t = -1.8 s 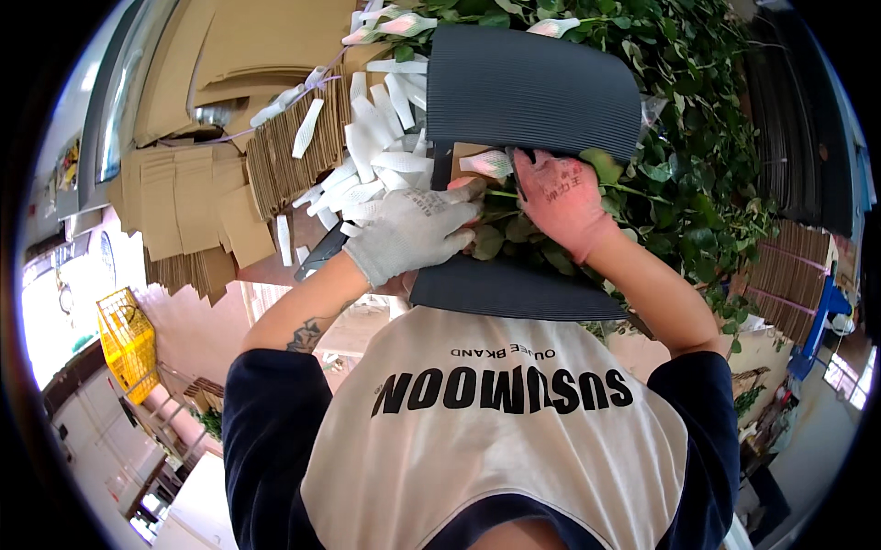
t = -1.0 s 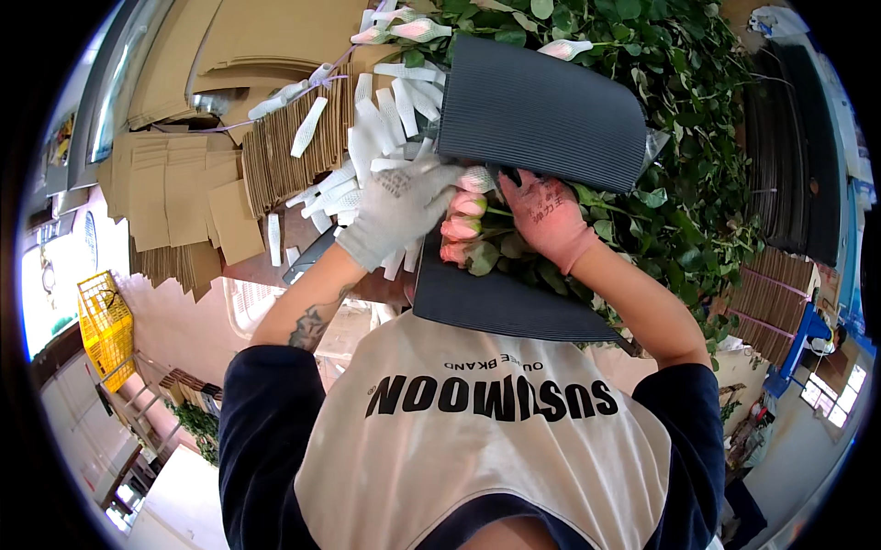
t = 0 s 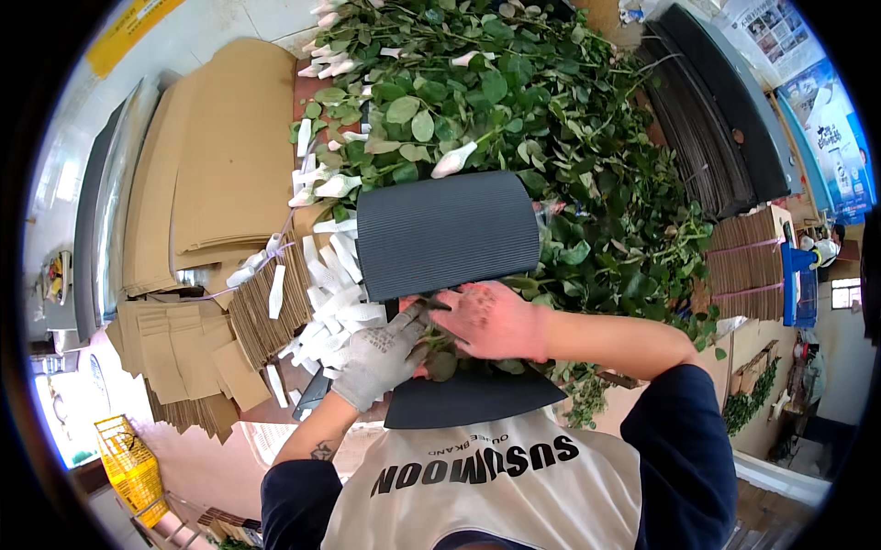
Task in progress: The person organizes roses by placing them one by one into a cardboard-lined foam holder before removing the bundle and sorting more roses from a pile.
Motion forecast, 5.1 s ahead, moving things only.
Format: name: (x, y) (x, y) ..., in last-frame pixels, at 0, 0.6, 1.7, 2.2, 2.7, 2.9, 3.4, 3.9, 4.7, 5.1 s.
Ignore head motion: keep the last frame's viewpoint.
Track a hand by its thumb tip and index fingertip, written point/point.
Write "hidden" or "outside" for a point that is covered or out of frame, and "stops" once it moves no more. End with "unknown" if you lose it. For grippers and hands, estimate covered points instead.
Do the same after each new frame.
leafy rose with sleeved bud: (489, 135) (534, 77) (744, 92) hidden hidden hidden hidden hidden hidden hidden
long leafy rose stem: hidden hidden hidden hidden hidden (510, 161) (696, 30) (763, 55) hidden hidden
left hand: (422, 349)/(422, 321) (424, 349)/(422, 321) (431, 344)/(431, 313) (439, 338)/(437, 312) (436, 341)/(438, 328) (425, 347)/(424, 319) (428, 348)/(425, 317) (411, 346)/(409, 315) (354, 233)/(342, 208) (340, 176)/(338, 163)
right hand: (461, 327)/(436, 304) (515, 82)/(504, 74) (796, 62)/(795, 60) unknown

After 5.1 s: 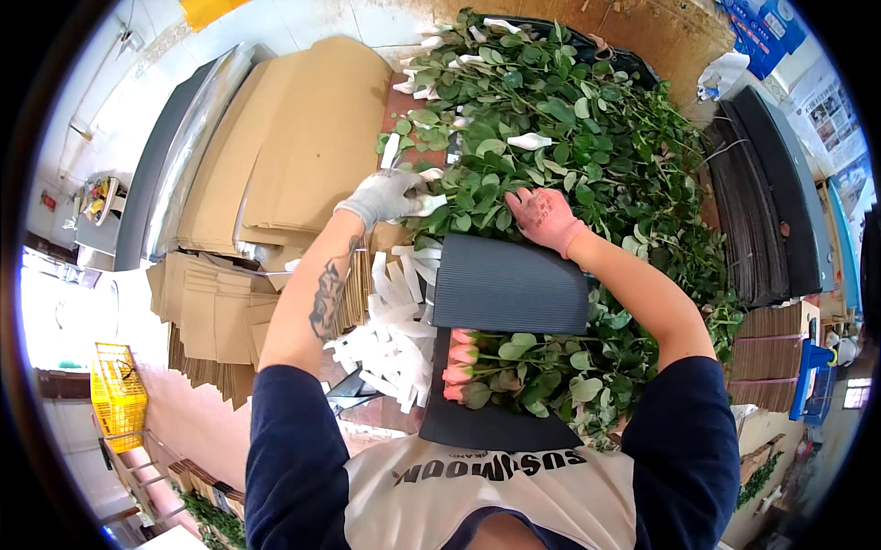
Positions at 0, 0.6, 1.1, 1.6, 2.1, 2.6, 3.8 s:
long-stemmed pink rose: (502, 203) (539, 85) (524, 209) (554, 337) (594, 314) (809, 243) (519, 330)
white mesh bud sleeve: (428, 205) (415, 53) (369, 162) (291, 522) (302, 291) hidden hidden
left hand: (420, 202)/(419, 189) (408, 154)/(414, 115) (382, 159)/(397, 143) (504, 373)/(516, 308) (326, 286)/(352, 290) (335, 289)/(318, 256) (478, 391)/(471, 352)
right hand: (523, 220)/(514, 202) (602, 134)/(609, 116) (576, 244)/(576, 208) (533, 327)/(544, 274) (566, 326)/(590, 297) (856, 262)/(858, 243) (524, 347)/(505, 332)

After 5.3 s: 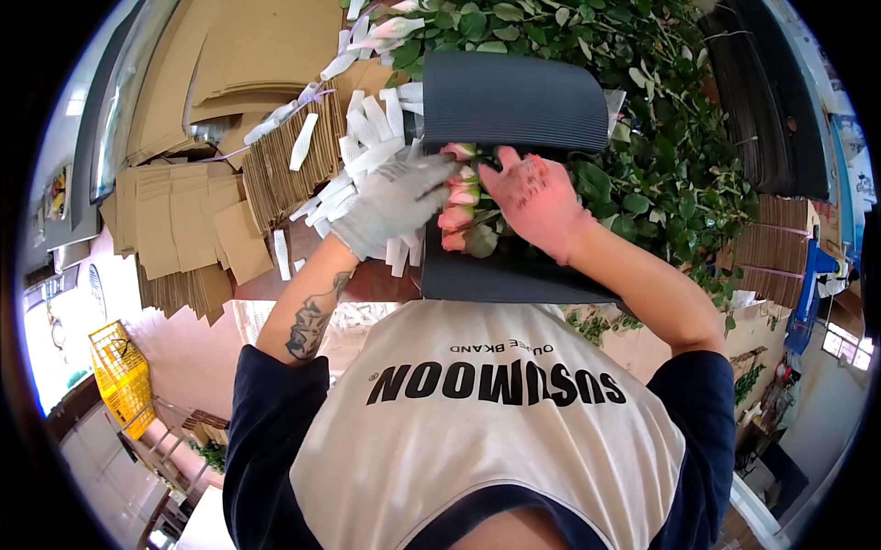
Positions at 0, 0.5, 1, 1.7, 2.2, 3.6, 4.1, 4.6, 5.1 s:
black corrugated wrapping sheet: (515, 102) (515, 102) (515, 102) (515, 102) (515, 102) (515, 102) (515, 102) (515, 102) (522, 73)
left hand: (446, 196)/(453, 168) (451, 239)/(465, 226) (441, 210)/(459, 200) (450, 224)/(459, 205) (457, 224)/(461, 209) (466, 236)/(469, 203) (472, 224)/(473, 200) (456, 187)/(465, 164) (413, 136)/(365, 74)
right hand: (505, 189)/(494, 175) (497, 213)/(498, 196) (496, 216)/(495, 208) (498, 249)/(503, 234) (487, 248)/(485, 228) (495, 191)/(499, 174) (504, 169)/(497, 155) (531, 145)/(536, 115) (686, 57)/(667, 30)

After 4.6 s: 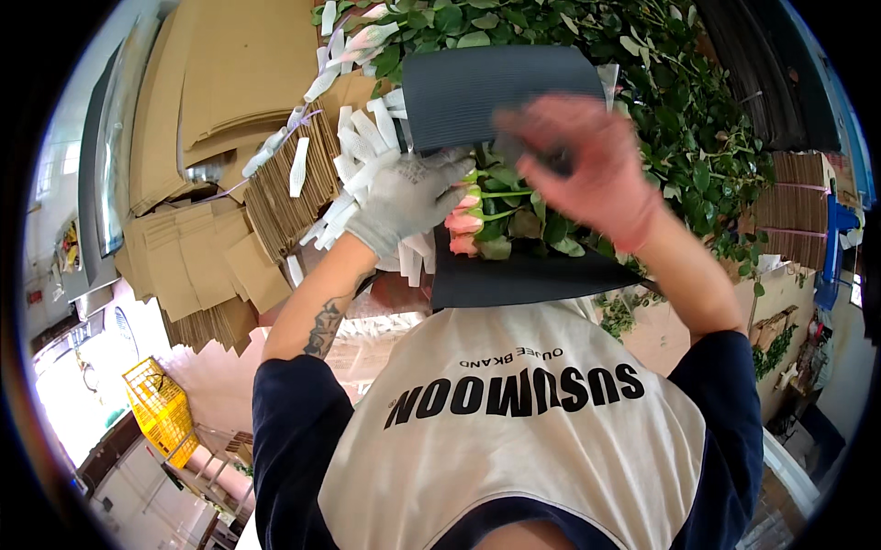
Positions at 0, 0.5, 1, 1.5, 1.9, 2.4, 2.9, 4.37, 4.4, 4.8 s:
black corrugated wrapping sheet: (496, 91) (504, 62) (514, 197) (522, 180) stops
small brown cardboard piece: (256, 272) (256, 272) (256, 272) (256, 272) (266, 266) (408, 155) (410, 201) (485, 196) stops
left hand: (459, 190)/(465, 164) (400, 149)/(341, 93) (446, 275)/(478, 251) (274, 248)/(261, 243) (283, 296)/(291, 302) (364, 248)/(376, 246) (373, 237)/(410, 184) (495, 291)/(479, 240) (497, 293)/(479, 241) (490, 283)/(484, 242)
right hand: (526, 137)/(526, 105) (675, 18)/outside (538, 230)/(497, 199) (502, 245)/(480, 223) (524, 188)/(493, 179) (495, 251)/(460, 207) (504, 257)/(467, 188) (500, 203)/(522, 185) (499, 203)/(521, 184) (507, 200)/(522, 194)

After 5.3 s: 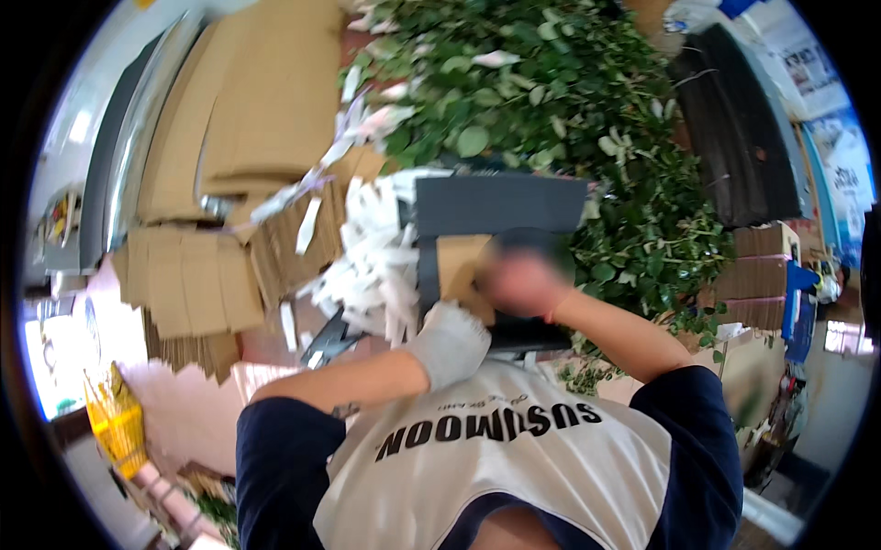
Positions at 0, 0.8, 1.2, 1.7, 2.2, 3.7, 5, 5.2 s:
bunch of sleeved roses: hidden (446, 72) (506, 4) (452, 62) (443, 57) outside (594, 12) (501, 45)
left hand: (469, 353)/(460, 344) (390, 209)/(400, 213) (404, 90)/(400, 85) (374, 119)/(373, 111) (376, 113)/(385, 95) (475, 29)/(489, 34) (446, 89)/(455, 82) (447, 59)/(462, 63)
right hand: (488, 297)/(502, 280) (464, 70)/(456, 56) (522, 11)/outside (473, 69)/(452, 43) (470, 65)/(448, 36) outside outside (528, 43)/(509, 2)

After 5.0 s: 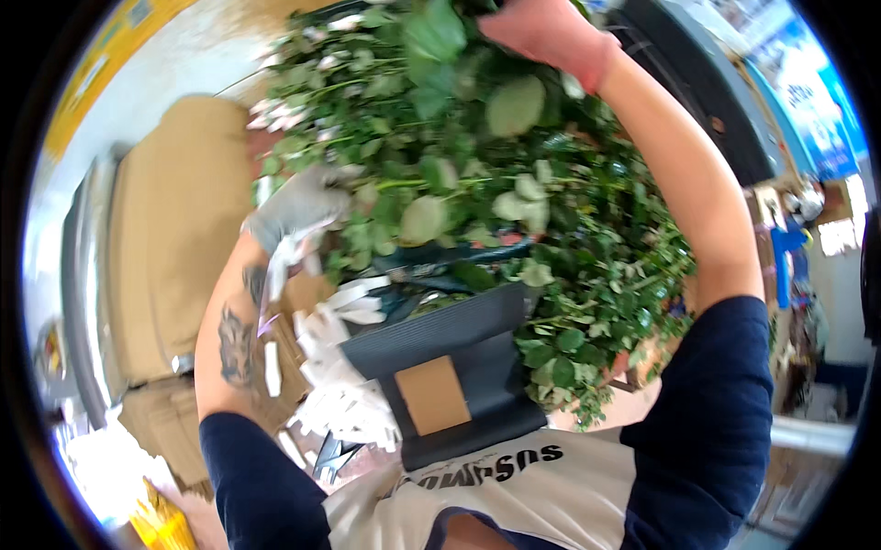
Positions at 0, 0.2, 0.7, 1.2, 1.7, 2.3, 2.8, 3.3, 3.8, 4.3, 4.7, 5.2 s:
bunch of sleeved roses: (475, 55) (383, 136) (442, 124) outside (732, 56) (736, 127) (776, 107) hidden (789, 186) (604, 380) (518, 408) (519, 398)
leafy rose with white sleeve: hidden hidden hidden (519, 26) (519, 26) (527, 28) outside (493, 112) (475, 135) (405, 219) stops
left hand: (348, 200)/(357, 183) (330, 178)/(350, 171) (339, 106)/(389, 107) (465, 61)/outside (493, 83)/(510, 39) (491, 36)/(500, 13) outside (437, 145)/(440, 116) (425, 155)/(420, 128) (294, 304)/(301, 260) (295, 424)/(294, 377) (363, 431)/(370, 384)
right hand: (467, 26)/outside (411, 121)/(376, 76) (449, 145)/(429, 84) unknown

